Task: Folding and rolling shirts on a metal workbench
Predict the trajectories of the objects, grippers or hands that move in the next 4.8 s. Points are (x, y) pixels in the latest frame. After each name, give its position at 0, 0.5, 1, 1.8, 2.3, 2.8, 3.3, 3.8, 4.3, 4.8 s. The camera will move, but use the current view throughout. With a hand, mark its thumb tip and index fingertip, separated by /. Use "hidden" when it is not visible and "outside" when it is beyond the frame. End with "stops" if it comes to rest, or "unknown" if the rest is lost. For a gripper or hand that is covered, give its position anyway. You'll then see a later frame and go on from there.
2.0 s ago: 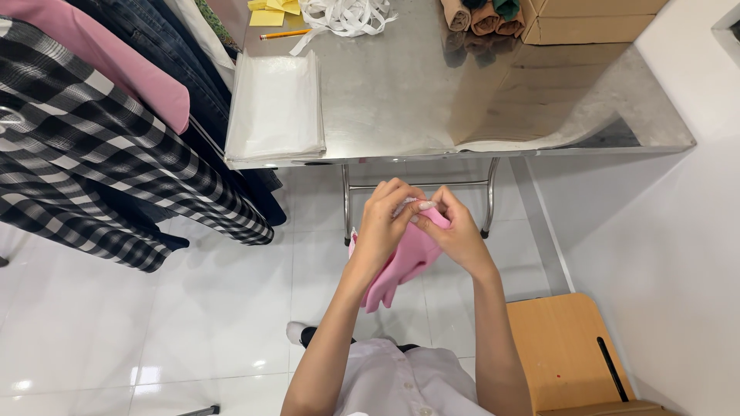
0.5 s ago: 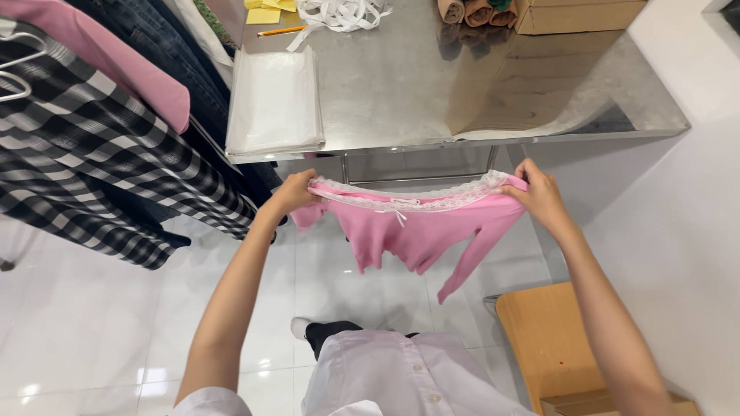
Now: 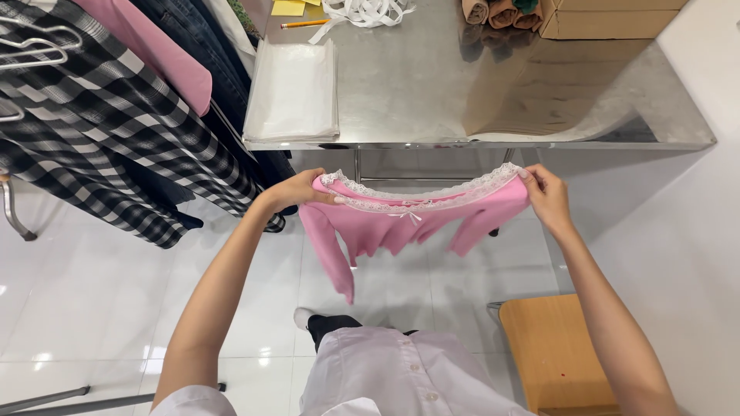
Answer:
pink long-sleeve top with white lace trim: (407, 224) (418, 241) (429, 202) (448, 118) (456, 121) (493, 135) (544, 151) (531, 163) (500, 132) (462, 76)
left hand: (342, 201)/(329, 192) (329, 189)/(316, 180) (362, 158)/(364, 158) (375, 86)/(374, 89) (405, 77)/(403, 87) (489, 115)/(485, 121) (531, 149)/(514, 110) (477, 157)/(478, 151) (453, 121)/(453, 117) (428, 44)/(426, 46)
right hand: (523, 171)/(519, 178) (515, 201)/(518, 193) (514, 179)/(513, 172) (538, 100)/(536, 102) (527, 101)/(528, 111) (498, 110)/(500, 125) (538, 150)/(546, 149) (573, 152)/(577, 143) (545, 105)/(542, 101) (493, 38)/(492, 38)

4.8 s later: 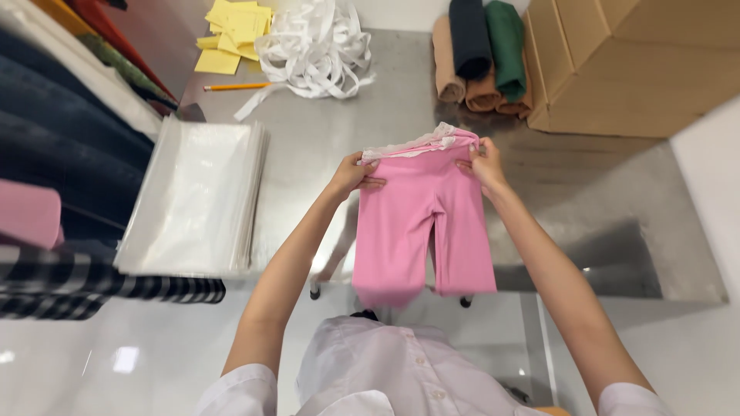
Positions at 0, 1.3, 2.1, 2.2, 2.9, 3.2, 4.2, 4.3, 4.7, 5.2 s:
pink long-sleeve top with white lace trim: (419, 214) (408, 171) (408, 188) (408, 188) (406, 195) (395, 174) (391, 161) (390, 159) (385, 161) (371, 175)
left hand: (378, 161)/(378, 159) (396, 161)/(394, 148) (422, 289)/(410, 286) (432, 300)/(407, 292) (452, 269)/(418, 256) (436, 208)/(431, 204) (422, 161)/(420, 157) (426, 160)/(424, 152) (438, 145)/(422, 157) (368, 172)/(361, 173)
right hand: (471, 144)/(470, 142) (463, 172)/(471, 158) (479, 291)/(484, 286) (474, 300)/(487, 297) (479, 264)/(491, 252) (465, 204)/(471, 198) (440, 185)/(456, 172) (438, 184)/(455, 172) (419, 175)/(422, 156) (386, 174)/(387, 167)

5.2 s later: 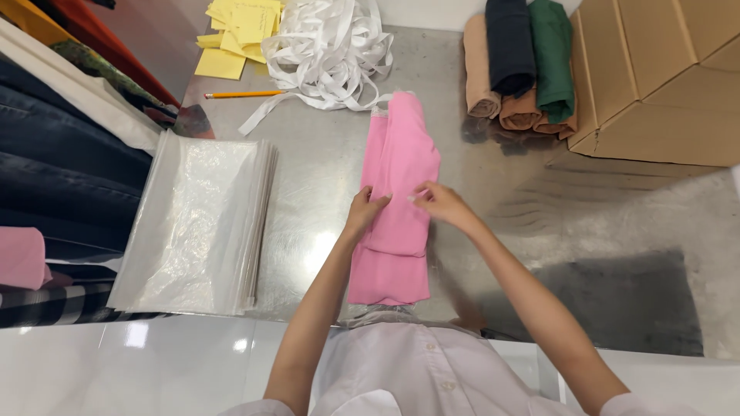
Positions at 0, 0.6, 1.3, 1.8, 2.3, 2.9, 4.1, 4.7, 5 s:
pink long-sleeve top with white lace trim: (395, 199) (392, 203) (390, 198) (393, 197) (391, 205) (392, 190) (395, 177) (392, 169) (394, 165)
left hand: (392, 195)/(384, 193) (388, 217)/(378, 207) (334, 235)/(357, 209) (368, 258)/(375, 248) (351, 275)/(370, 246) (381, 230)/(375, 233) (384, 214)/(376, 209) (398, 224)/(402, 202) (408, 224)/(409, 197)
right hand: (415, 201)/(415, 190) (407, 193)/(412, 166) (433, 253)/(419, 230) (417, 257)/(419, 259) (433, 272)/(414, 254) (413, 236)/(418, 243) (422, 223)/(427, 212) (420, 198)/(421, 198) (425, 192)/(425, 193)

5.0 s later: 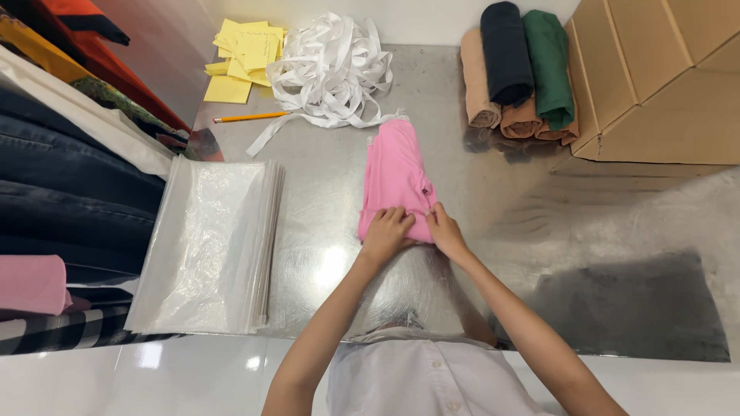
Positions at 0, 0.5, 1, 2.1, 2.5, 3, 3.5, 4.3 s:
pink long-sleeve top with white lace trim: (397, 187) (395, 200) (398, 200) (406, 218) (397, 214) (397, 194) (399, 197) (499, 119)
left hand: (413, 245)/(412, 219) (423, 223)/(409, 222) (422, 246)/(424, 208) (410, 249)/(400, 206) (413, 232)/(406, 203) (376, 192)/(365, 207) (402, 171)/(382, 182) (528, 111)/(500, 111)
right hand: (428, 213)/(428, 213) (422, 207)/(422, 214) (428, 204)/(426, 212) (421, 201)/(423, 211) (408, 231)/(401, 196) (390, 210)/(417, 189) (399, 230)/(419, 192) (519, 127)/(522, 123)

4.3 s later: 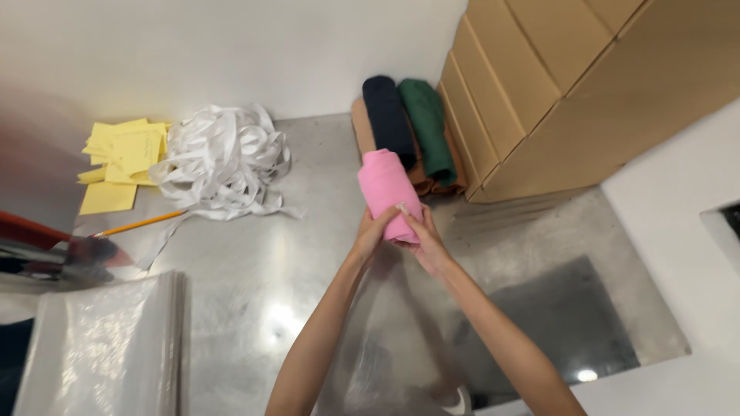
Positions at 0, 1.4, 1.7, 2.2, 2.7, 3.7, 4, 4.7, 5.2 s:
pink long-sleeve top with white lace trim: (390, 196) (414, 97) (414, 97) (414, 97) (414, 97) (414, 97) hidden hidden hidden
left hand: (404, 201)/(386, 194) (382, 188)/(394, 188) (353, 216)/(369, 212) (309, 289)/(329, 283) outside outside outside unknown
right hand: (404, 211)/(409, 202) (455, 130)/(451, 129) (492, 162)/(482, 157) (554, 335)/(544, 325) outside outside outside outside outside

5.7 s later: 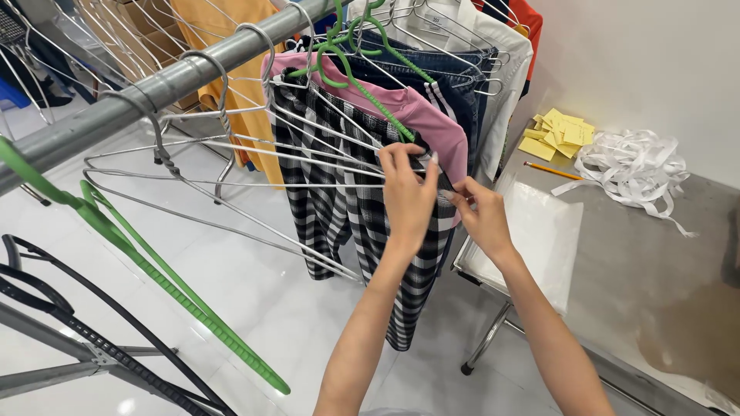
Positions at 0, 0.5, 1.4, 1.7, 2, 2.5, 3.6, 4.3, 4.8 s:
black and white plaid pants: (364, 202) (360, 206) (409, 316) (419, 331) (453, 337) (566, 409) outside outside outside
left hand: (432, 159)/(418, 152) (431, 178)/(418, 176) (411, 228)/(402, 235) (436, 234)/(429, 246) (493, 274)/(491, 274) (583, 385)/(587, 363) outside outside outside
right hand: (446, 192)/(449, 196) (438, 219)/(442, 222) (420, 252)/(423, 264) (444, 258)/(441, 274) (481, 293)/(488, 294) outside outside outside outside

